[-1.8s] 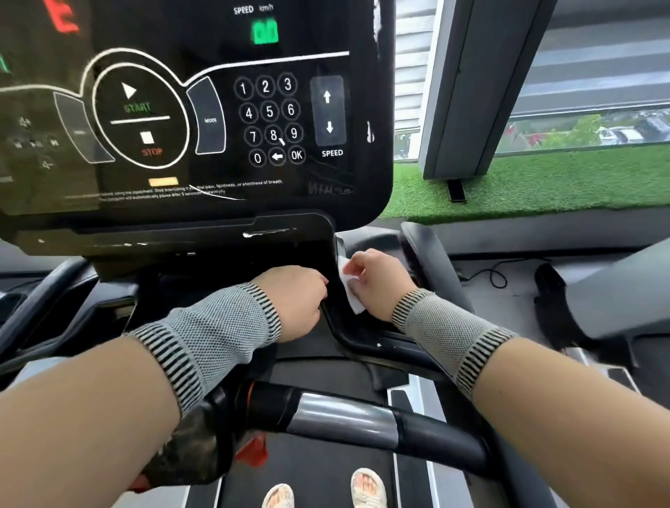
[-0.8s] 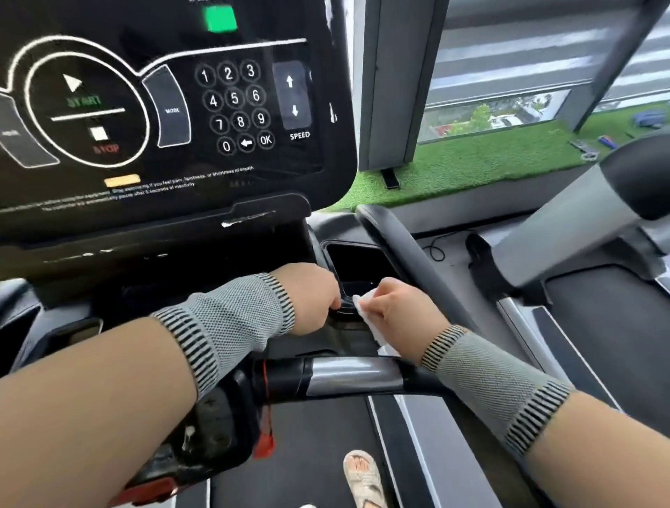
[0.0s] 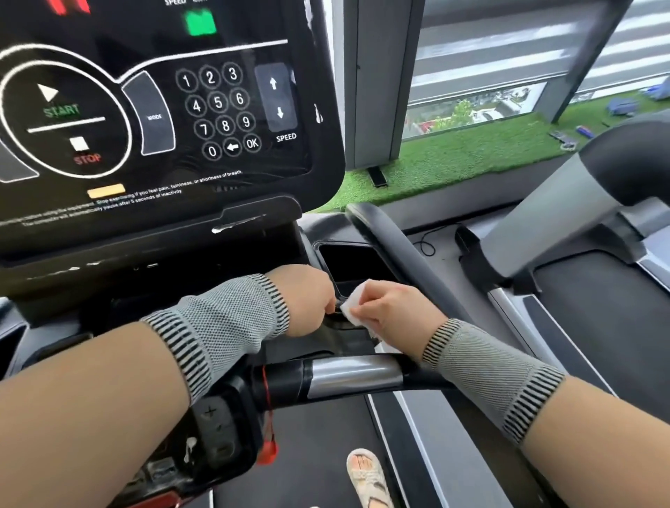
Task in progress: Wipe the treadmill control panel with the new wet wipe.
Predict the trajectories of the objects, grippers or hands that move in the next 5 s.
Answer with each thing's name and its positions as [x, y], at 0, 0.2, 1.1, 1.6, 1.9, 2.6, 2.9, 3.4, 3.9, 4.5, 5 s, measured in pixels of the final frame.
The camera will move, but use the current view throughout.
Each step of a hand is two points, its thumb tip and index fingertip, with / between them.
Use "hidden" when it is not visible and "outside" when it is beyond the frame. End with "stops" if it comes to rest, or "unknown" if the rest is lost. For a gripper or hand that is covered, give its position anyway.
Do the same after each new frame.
white wet wipe: [355, 307] [387, 302] [384, 306] [422, 303] [382, 316] [426, 321] [393, 312] [447, 288] [406, 316] [322, 302] [236, 293]
left hand: [317, 302]/[338, 306] [315, 302]/[335, 310] [344, 294]/[355, 306] [352, 291]/[362, 302] [350, 292]/[360, 305] [346, 294]/[358, 305] [325, 285]/[339, 299] [324, 286]/[336, 301] [316, 281]/[329, 293] [258, 274]/[283, 279] [169, 302]/[200, 290]
right hand: [364, 329]/[365, 330] [390, 323]/[382, 321] [389, 305]/[381, 308] [419, 284]/[418, 290] [396, 300]/[385, 297] [435, 308]/[424, 303] [404, 300]/[387, 294] [459, 289]/[453, 278] [406, 306]/[404, 310] [332, 294]/[321, 298] [247, 286]/[228, 287]

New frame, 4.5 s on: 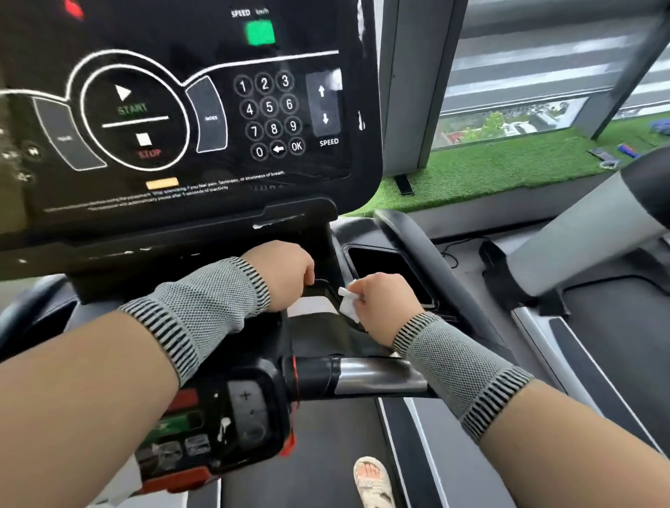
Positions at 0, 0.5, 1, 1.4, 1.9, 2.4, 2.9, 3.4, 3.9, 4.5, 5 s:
white wet wipe: [349, 303] [267, 288] [226, 297] [220, 300] [176, 327] [223, 320] [244, 299] [159, 294] [221, 341] [215, 341] [227, 323]
left hand: [290, 271]/[313, 278] [206, 291]/[234, 282] [133, 308]/[166, 288] [123, 324]/[153, 299] [122, 314]/[146, 310] [128, 327]/[158, 306] [124, 317]/[152, 305] [109, 322]/[147, 304] [118, 315]/[144, 310] [129, 310]/[165, 302] [165, 302]/[201, 293]
right hand: [359, 296]/[347, 299] [278, 282]/[259, 281] [236, 296]/[234, 297] [233, 297]/[227, 299] [187, 317]/[172, 321] [244, 321]/[223, 327] [257, 306]/[248, 306] [180, 306]/[159, 297] [217, 327]/[213, 341] [220, 323]/[209, 338] [226, 315]/[225, 317]

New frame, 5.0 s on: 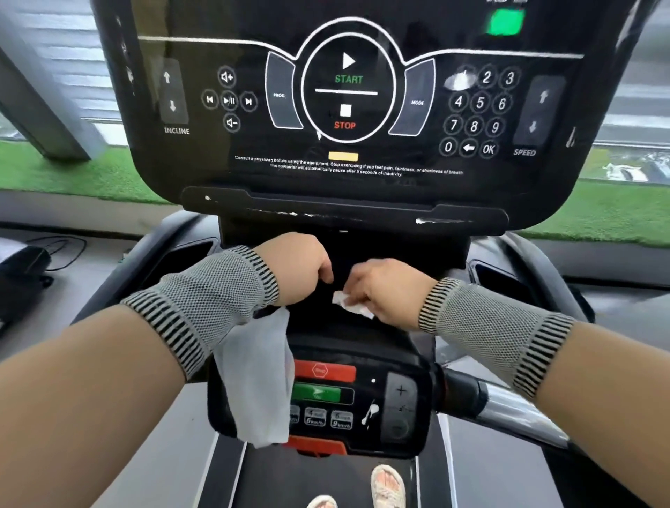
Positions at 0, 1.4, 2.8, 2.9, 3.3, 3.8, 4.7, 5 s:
white wet wipe: [352, 305] [419, 334] [622, 439] [638, 449] outside outside [470, 451] [502, 428]
left hand: [308, 269]/[335, 268] [367, 273]/[384, 281] [621, 374]/[627, 386] [635, 387]/[638, 378] outside [608, 345]/[589, 357] [453, 459]/[452, 456] [470, 449]/[459, 429]
right hand: [355, 297]/[349, 298] [413, 312]/[398, 315] [642, 405]/[636, 430] outside outside outside [440, 381]/[428, 355] [511, 407]/[509, 383]

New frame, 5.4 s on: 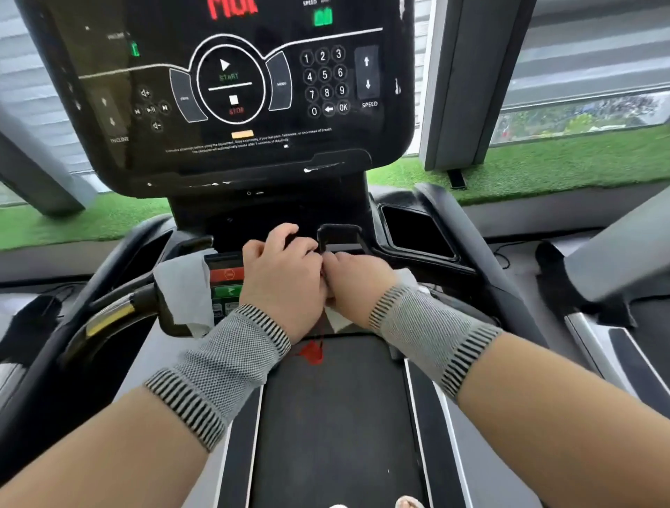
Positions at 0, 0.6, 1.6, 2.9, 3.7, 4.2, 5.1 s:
white wet wipe: [361, 302] [382, 290] [427, 305] [462, 312] [426, 302] [448, 234] [451, 206]
left hand: [320, 273]/[312, 270] [308, 266]/[311, 251] [373, 264]/[374, 264] [403, 276]/[418, 265] [417, 228]/[415, 241] [426, 209]/[432, 196] [457, 181]/[459, 196]
right hand: [327, 286]/[323, 259] [345, 282]/[343, 262] [396, 313]/[401, 288] [466, 343]/[464, 300] [490, 230]/[451, 256] [482, 206]/[483, 196] [458, 207]/[451, 211]

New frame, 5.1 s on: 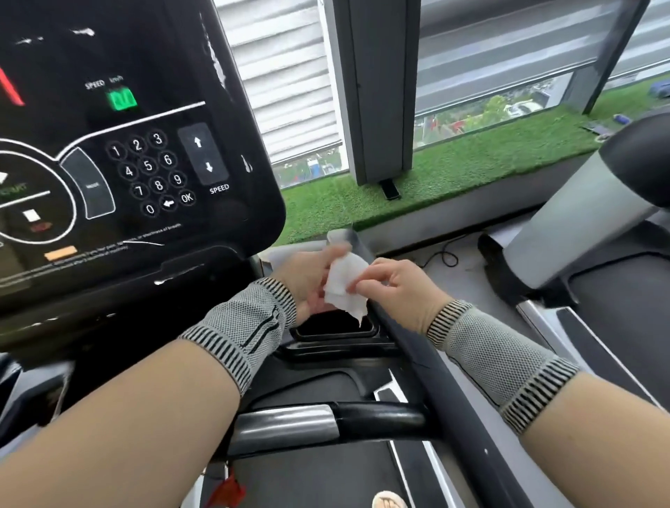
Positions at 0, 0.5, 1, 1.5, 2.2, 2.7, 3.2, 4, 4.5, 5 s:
white wet wipe: [347, 285] [361, 281] [348, 230] [374, 300] [366, 294] [375, 295] [392, 332] [404, 307] [395, 333] [424, 348]
left hand: [347, 253]/[355, 269] [355, 274]/[349, 274] [328, 268]/[341, 271] [332, 271]/[342, 271] [337, 276]/[348, 274] [348, 290]/[362, 295] [354, 314]/[365, 310] [381, 341]/[394, 331] [380, 357]/[388, 348] [416, 415]/[397, 391]
right hand: [354, 287]/[347, 291] [365, 271]/[371, 267] [353, 225]/[349, 220] [390, 300]/[376, 304] [377, 287]/[366, 293] [390, 291]/[377, 294] [391, 324]/[387, 325] [417, 308]/[407, 301] [407, 327]/[400, 323] [433, 351]/[424, 337]

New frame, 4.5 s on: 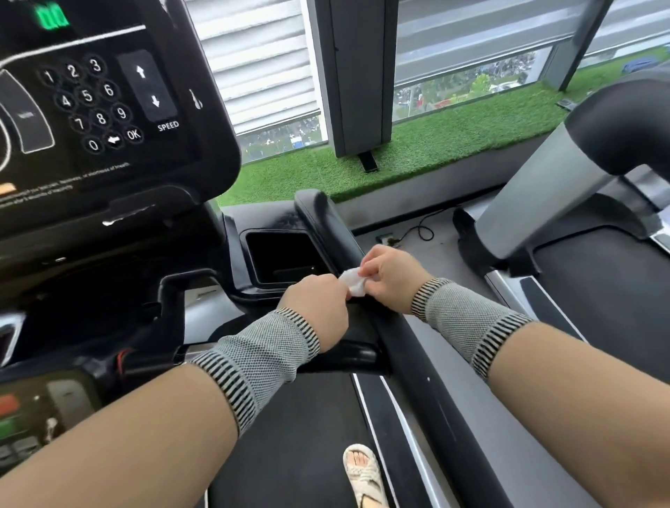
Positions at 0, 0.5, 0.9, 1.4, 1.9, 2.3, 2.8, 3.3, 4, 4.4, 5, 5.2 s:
white wet wipe: [353, 281] [377, 292] [396, 348] [388, 318] [383, 312] [402, 340] [401, 330] [398, 331] [435, 403] [416, 383] [438, 431] [428, 387]
left hand: [336, 301]/[346, 295] [366, 350]/[351, 331] [364, 352]/[358, 342] [385, 360]/[377, 348] [376, 369]/[380, 352] [380, 412]/[384, 404] [400, 389]/[404, 355] [397, 397]/[405, 363] [390, 398]/[401, 366] [387, 413]/[409, 378] [399, 436]/[419, 396] [405, 445]/[426, 405]
right hand: [364, 274]/[358, 272] [385, 294]/[378, 282] [407, 331]/[390, 335] [405, 308]/[387, 311] [400, 301]/[382, 307] [417, 327]/[397, 333] [414, 325]/[396, 325] [412, 320]/[395, 318] [456, 403]/[436, 406] [433, 382]/[415, 382] [461, 434]/[439, 435] [442, 382]/[424, 379]

